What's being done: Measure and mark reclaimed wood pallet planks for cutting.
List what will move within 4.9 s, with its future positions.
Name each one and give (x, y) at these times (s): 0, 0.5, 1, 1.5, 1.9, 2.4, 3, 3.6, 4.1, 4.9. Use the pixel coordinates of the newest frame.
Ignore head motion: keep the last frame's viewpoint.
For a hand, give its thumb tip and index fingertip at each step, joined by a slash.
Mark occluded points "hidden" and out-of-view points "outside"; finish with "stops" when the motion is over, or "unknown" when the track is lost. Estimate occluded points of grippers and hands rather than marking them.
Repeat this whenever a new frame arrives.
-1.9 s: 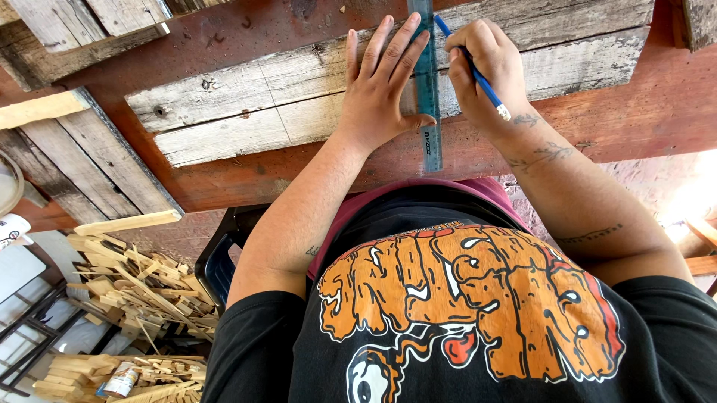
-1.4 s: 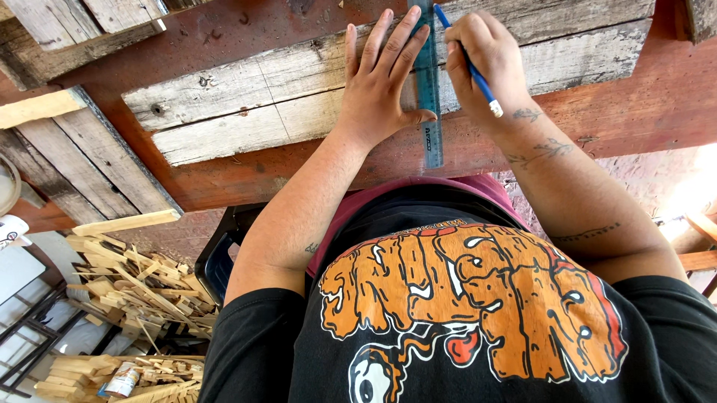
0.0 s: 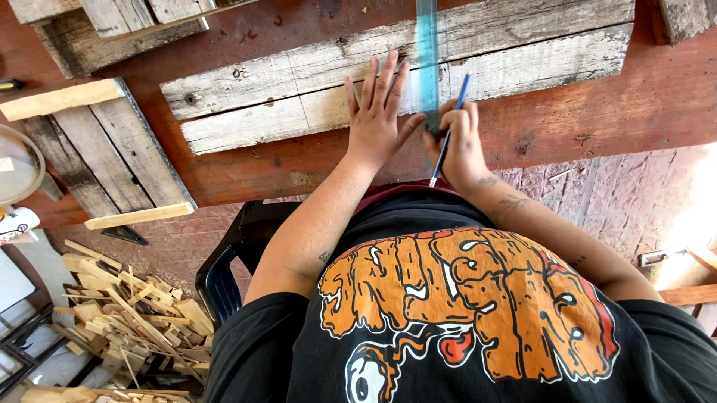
translucent blue ruler: (428, 56) outside hidden hidden hidden hidden outside outside outside (115, 164)
blue pencil: (449, 131) (520, 6) (479, 84) (490, 114) (500, 118) (503, 125) (416, 73) outside outside (155, 177)
narrow whitewashed wood plank: (409, 92) (409, 92) (403, 101) (403, 131) (409, 140) (409, 141) (405, 143) (393, 147) (354, 165) (182, 222)
left hand: (427, 117)/(405, 66) (368, 134)/(341, 80) (364, 144)/(345, 95) (309, 167)/(291, 141) (305, 175)/(295, 150) (307, 176)/(300, 149) (320, 171)/(309, 144) (319, 172)/(308, 145) (298, 174)/(291, 142) (173, 200)/(156, 183)
right hand: (432, 133)/(444, 127) outside/(523, 3) (453, 121)/(465, 81) (462, 150)/(478, 113) (472, 147)/(481, 106) (470, 144)/(488, 119) (403, 83)/(424, 85) outside outside (145, 194)/(135, 187)

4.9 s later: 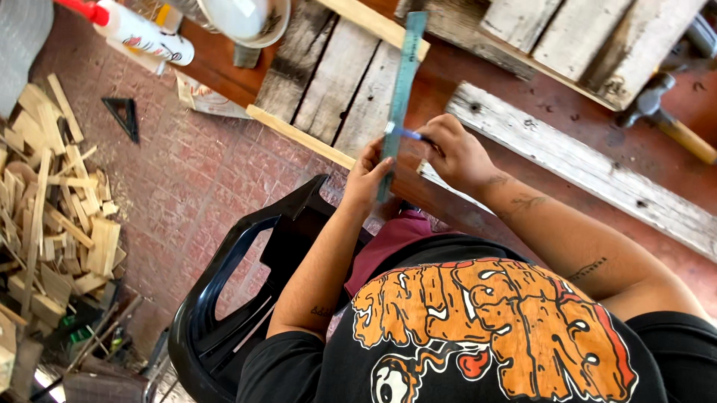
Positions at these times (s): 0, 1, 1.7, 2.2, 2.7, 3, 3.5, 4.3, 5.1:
translucent blue ruler: (401, 103) outside outside stops
blue pencil: (417, 137) outside outside stops
narrow whitewashed wood plank: (470, 198) (470, 198) (624, 259) (626, 268) (639, 277) (644, 277) (647, 268) (654, 277) (654, 277)
yellow-handled hacksaw: (663, 60) (663, 60) (663, 60) (663, 60) (663, 60) (663, 60) (663, 60) (667, 32) outside
silver metal hacksaw: (699, 36) (699, 36) (699, 36) (699, 36) (699, 36) (699, 36) outside outside outside
left hand: (391, 160)/(387, 137) (340, 184)/(344, 174) (476, 203)/(486, 178) (470, 207)/(492, 189) (515, 229)/(525, 205) (537, 244)/(541, 211) (552, 221)/(556, 202) (614, 83)/(630, 61) outside
right hand: (420, 145)/(415, 133) (384, 6)/outside (544, 188)/(546, 180) (645, 288)/(653, 285) (703, 267)/(707, 265) (672, 182)/(681, 175) (701, 56)/(701, 17) outside outside

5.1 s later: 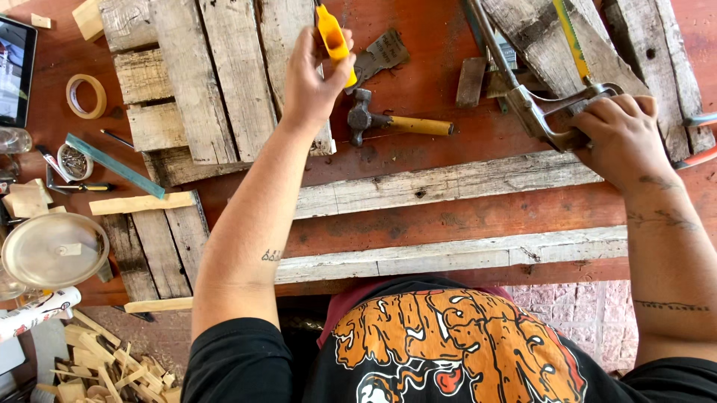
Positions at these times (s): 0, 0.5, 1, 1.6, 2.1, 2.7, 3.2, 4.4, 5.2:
narrow whitewashed wood plank: (470, 253) (470, 253) (470, 253) (469, 230) (458, 222) (418, 239) (443, 237) (433, 231) (432, 232)
yellow-handled hacksaw: (332, 34) (323, 117) (435, 223) (469, 286) (430, 294) (460, 344) (518, 353) (504, 332) (502, 330)
silver metal hacksaw: (543, 73) (553, 87) (553, 87) hidden hidden hidden hidden hidden hidden
left hand: (352, 58)/(341, 39) (294, 138)/(311, 166) (390, 285)/(402, 275) (364, 266)/(349, 251) (363, 262)/(348, 244) (328, 273)/(321, 250) (438, 272)/(442, 242) (442, 261)/(432, 244) (441, 261)/(430, 246)
right hand: (581, 147)/(572, 125) (457, 201)/(459, 193) (438, 247)/(437, 236) (498, 340)/(500, 312) (435, 366)/(449, 332) (446, 402)/(475, 382) (509, 399)/(525, 382) (502, 381)/(518, 359) (501, 373)/(514, 356)

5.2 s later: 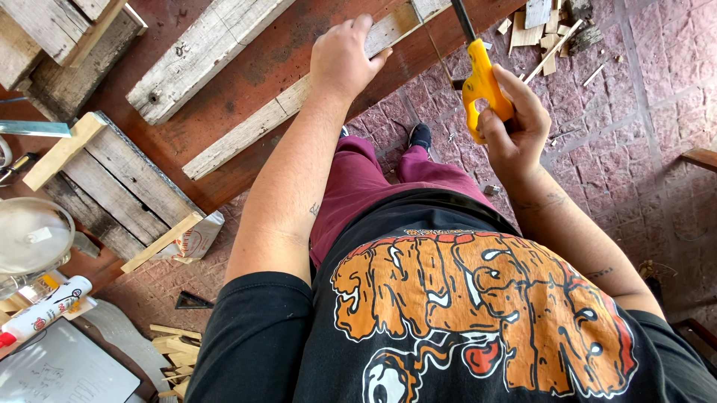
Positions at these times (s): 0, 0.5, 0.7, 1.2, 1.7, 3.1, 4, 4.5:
narrow whitewashed wood plank: (375, 39) (372, 38) (370, 38) (372, 35) (374, 38) (381, 32) (383, 31) (387, 27)
yellow-handled hacksaw: (466, 50) (448, 24) (445, 19) (442, 17) (448, 16) (455, 27) (474, 85) (453, 45)
left hand: (389, 52)/(365, 35) (388, 52)/(365, 33) (387, 53)/(364, 36) (388, 52)/(363, 35) (389, 50)/(363, 35) (389, 50)/(362, 34) (388, 51)/(363, 29) (391, 51)/(362, 18)
right hand: (489, 113)/(493, 73) (473, 86)/(476, 40) (468, 78)/(474, 35) (449, 97)/(459, 42) (458, 63)/(458, 9) (467, 97)/(470, 44) (500, 166)/(501, 126) (475, 129)/(478, 83)

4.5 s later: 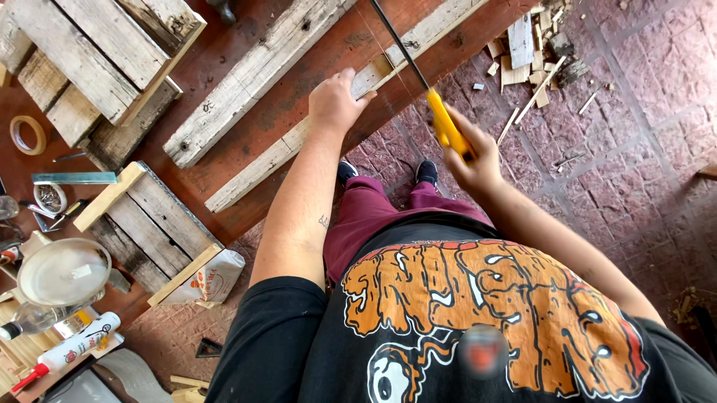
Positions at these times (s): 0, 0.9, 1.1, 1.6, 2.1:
yellow-handled hacksaw: (417, 81) (412, 56) (417, 68) (415, 59) (414, 57)
left hand: (377, 93)/(351, 71) (373, 96)/(352, 87) (373, 98)/(354, 87) (377, 93)/(352, 85) (377, 93)/(352, 80)
right hand: (446, 147)/(443, 109) (438, 127)/(436, 89) (443, 133)/(444, 94) (448, 122)/(443, 79) (443, 120)/(438, 74)

